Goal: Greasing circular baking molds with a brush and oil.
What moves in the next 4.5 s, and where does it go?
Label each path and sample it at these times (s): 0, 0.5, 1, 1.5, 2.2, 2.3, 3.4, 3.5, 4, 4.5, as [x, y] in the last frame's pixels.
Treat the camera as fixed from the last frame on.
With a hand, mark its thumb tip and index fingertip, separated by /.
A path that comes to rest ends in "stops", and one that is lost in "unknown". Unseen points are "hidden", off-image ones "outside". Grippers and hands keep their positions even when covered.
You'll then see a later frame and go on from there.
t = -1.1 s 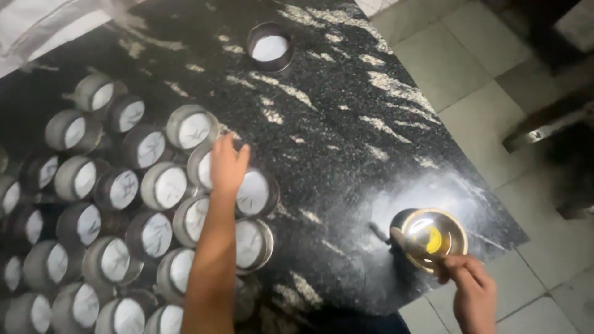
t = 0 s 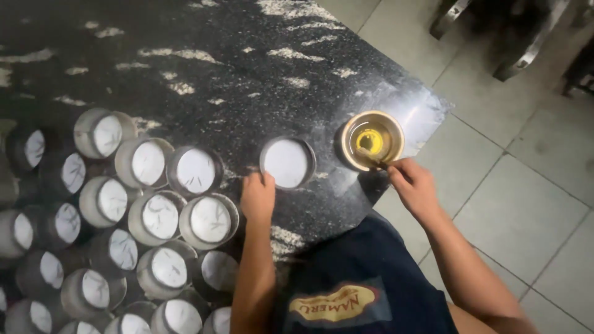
dark round baking mold with white paper liner: [287, 162] [299, 182] [313, 182] [316, 187] [305, 193] [301, 194] [290, 203] [293, 207] [291, 197] [293, 201]
small pastry brush with dark handle: [377, 162] [383, 165] [368, 177] [330, 182] [325, 184] [324, 200] [313, 194] [312, 194] stops
left hand: [269, 175]/[261, 177] [283, 186]/[274, 194] [317, 168]/[297, 155] [319, 190]/[306, 165] [315, 204]/[301, 180] [313, 204]/[294, 187] [298, 214]/[281, 194] [298, 212]/[275, 201] [302, 215]/[280, 194] [302, 211]/[279, 190]
right hand: [391, 169]/[392, 168] [398, 172]/[397, 168] [389, 174]/[385, 173] [332, 188]/[330, 186] [331, 196]/[335, 193] [330, 202]/[331, 206] [318, 197]/[323, 192] [317, 208]/[317, 204] [318, 195]/[321, 191] [315, 198]/[315, 191]

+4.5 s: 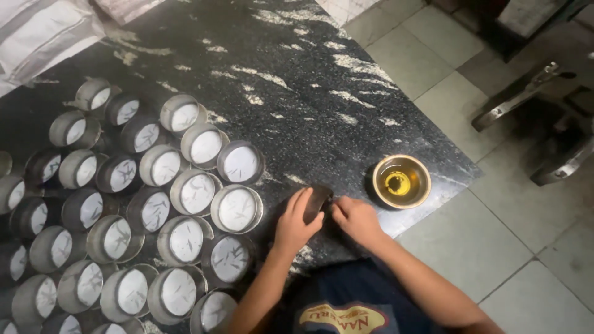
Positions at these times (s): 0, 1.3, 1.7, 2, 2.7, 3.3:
dark round baking mold with white paper liner: [316, 203] [296, 218] [291, 230] [263, 236] [258, 229] [258, 229]
small pastry brush with dark handle: [331, 202] [321, 224] [338, 223] [356, 228] [455, 224] [446, 194]
left hand: [322, 214]/[309, 188] [290, 222]/[278, 204] [265, 230]/[251, 216] [241, 223]/[219, 215] [321, 218]/[319, 209] [367, 172]/[362, 169]
right hand: [335, 210]/[336, 206] [329, 218]/[328, 218] [358, 220]/[352, 221] [379, 227]/[373, 228] [486, 233]/[477, 231] [454, 194]/[451, 192]

